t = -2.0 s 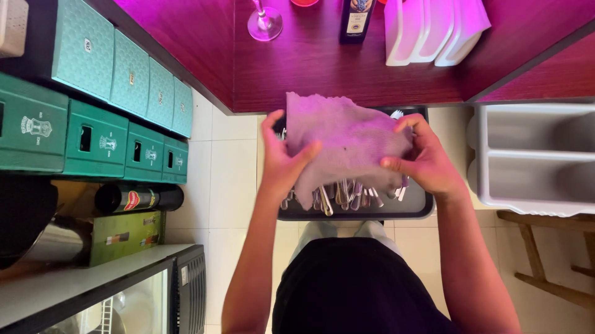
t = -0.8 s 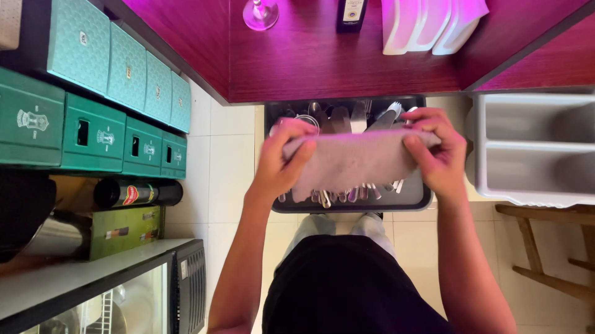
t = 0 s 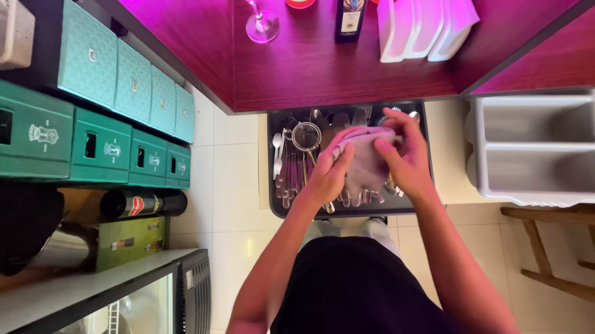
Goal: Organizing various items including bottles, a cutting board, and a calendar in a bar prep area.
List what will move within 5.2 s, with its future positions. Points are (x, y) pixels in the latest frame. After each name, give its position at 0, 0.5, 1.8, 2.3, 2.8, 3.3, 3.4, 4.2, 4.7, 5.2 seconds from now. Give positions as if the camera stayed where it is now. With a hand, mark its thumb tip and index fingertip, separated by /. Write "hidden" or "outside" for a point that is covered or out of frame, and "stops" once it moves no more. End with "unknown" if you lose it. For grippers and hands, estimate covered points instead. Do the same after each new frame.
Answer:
pale cloth napkin: (363, 158) (336, 133) (298, 87) stops
gray plastic cutlery organizer: (537, 146) (537, 146) (537, 146) (537, 146) (537, 139) (524, 142) (528, 144) (579, 140) stops
left hand: (353, 146)/(362, 129) (320, 124)/(319, 116) (399, 106)/(405, 91) (591, 197)/outside (492, 154)/(486, 129) (483, 148)/(484, 114) (482, 150)/(481, 116) outside outside outside
right hand: (382, 139)/(389, 117) (359, 113)/(366, 107) (390, 123)/(395, 100) outside (581, 185)/outside (567, 181)/(589, 158) (568, 180)/(591, 158) outside outside outside

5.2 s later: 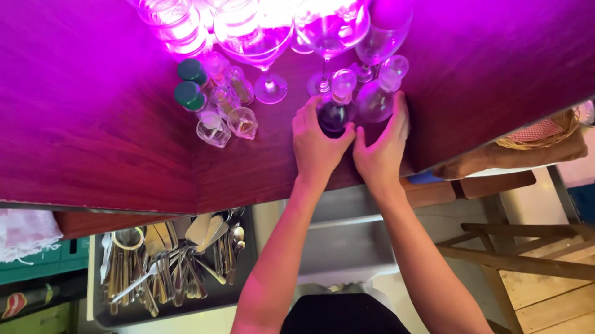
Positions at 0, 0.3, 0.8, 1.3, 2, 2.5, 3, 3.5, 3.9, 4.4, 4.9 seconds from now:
glass cruet with dark liquid: (336, 111) (325, 115) (308, 133) (324, 118) stops
left hand: (351, 125)/(321, 95) (344, 125)/(306, 103) (331, 135)/(290, 120) (341, 135)/(283, 103) (558, 317)/(577, 314) outside outside outside outside outside outside
right hand: (358, 130)/(400, 93) (359, 134)/(397, 96) (367, 122)/(414, 85) (373, 163)/(394, 144) outside outside outside outside outside outside outside

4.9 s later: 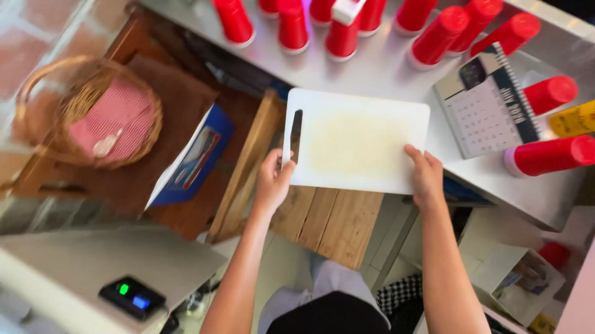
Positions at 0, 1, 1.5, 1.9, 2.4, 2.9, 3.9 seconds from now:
white cutting board: (356, 141) outside outside outside outside outside outside
left hand: (293, 165)/(292, 156) outside outside outside outside outside outside
right hand: (409, 150)/(404, 150) outside outside outside outside/(48, 327) outside/(31, 329) outside

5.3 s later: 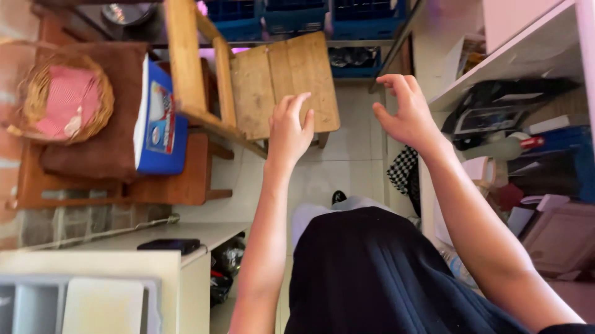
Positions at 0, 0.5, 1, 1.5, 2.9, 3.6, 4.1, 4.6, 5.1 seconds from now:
spiral desk calendar: hidden outside outside outside (424, 48) (565, 218) outside outside outside
left hand: (312, 111)/(308, 93) (310, 30)/(308, 11) outside outside outside outside outside outside outside
right hand: (378, 106)/(383, 79) (366, 44)/(374, 15) outside outside (464, 39)/(485, 30) outside outside outside outside

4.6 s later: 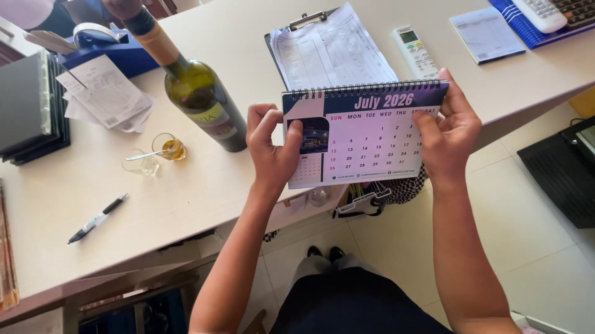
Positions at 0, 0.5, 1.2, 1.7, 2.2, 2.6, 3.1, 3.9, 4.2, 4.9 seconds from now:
spiral desk calendar: (361, 135) (369, 119) (423, 52) (399, 42) (398, 41) (395, 32) stops
left hand: (296, 124)/(286, 126) (309, 101)/(303, 98) (393, 10)/(387, 10) (372, 3)/(366, 6) (369, 1)/(362, 2) (381, 13)/outside (373, 81)/(363, 62) outside outside (205, 210)/(180, 202)
right hand: (419, 112)/(443, 70) (427, 93)/(453, 52) (491, 7)/outside (461, 12)/outside (460, 5)/outside (460, 15)/outside (439, 56)/(437, 27) (317, 288)/(293, 258) (286, 319)/(257, 289) (231, 194)/(252, 129)

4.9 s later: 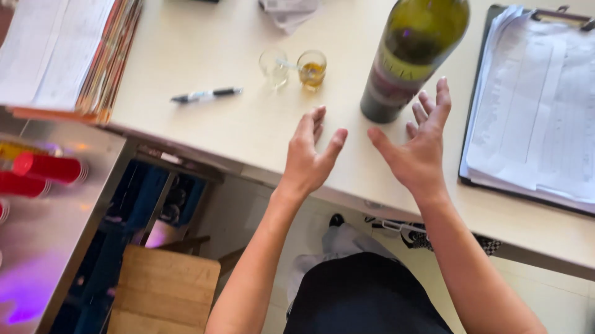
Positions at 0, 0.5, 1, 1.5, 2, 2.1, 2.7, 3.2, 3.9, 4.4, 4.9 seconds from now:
green wine bottle with cork: (412, 51) (420, 60) (428, 70) (443, 113) (508, 264) (545, 318) outside outside outside outside outside
left hand: (342, 130)/(321, 105) (404, 116)/(389, 65) (407, 120)/(394, 70) (413, 158)/(411, 103) (450, 286)/(481, 222) outside/(511, 267) outside outside outside outside outside
right hand: (372, 131)/(446, 78) (361, 108)/(418, 73) (371, 110)/(409, 85) (381, 141)/(407, 126) (416, 236)/(458, 232) (440, 271)/(483, 273) outside outside outside outside outside

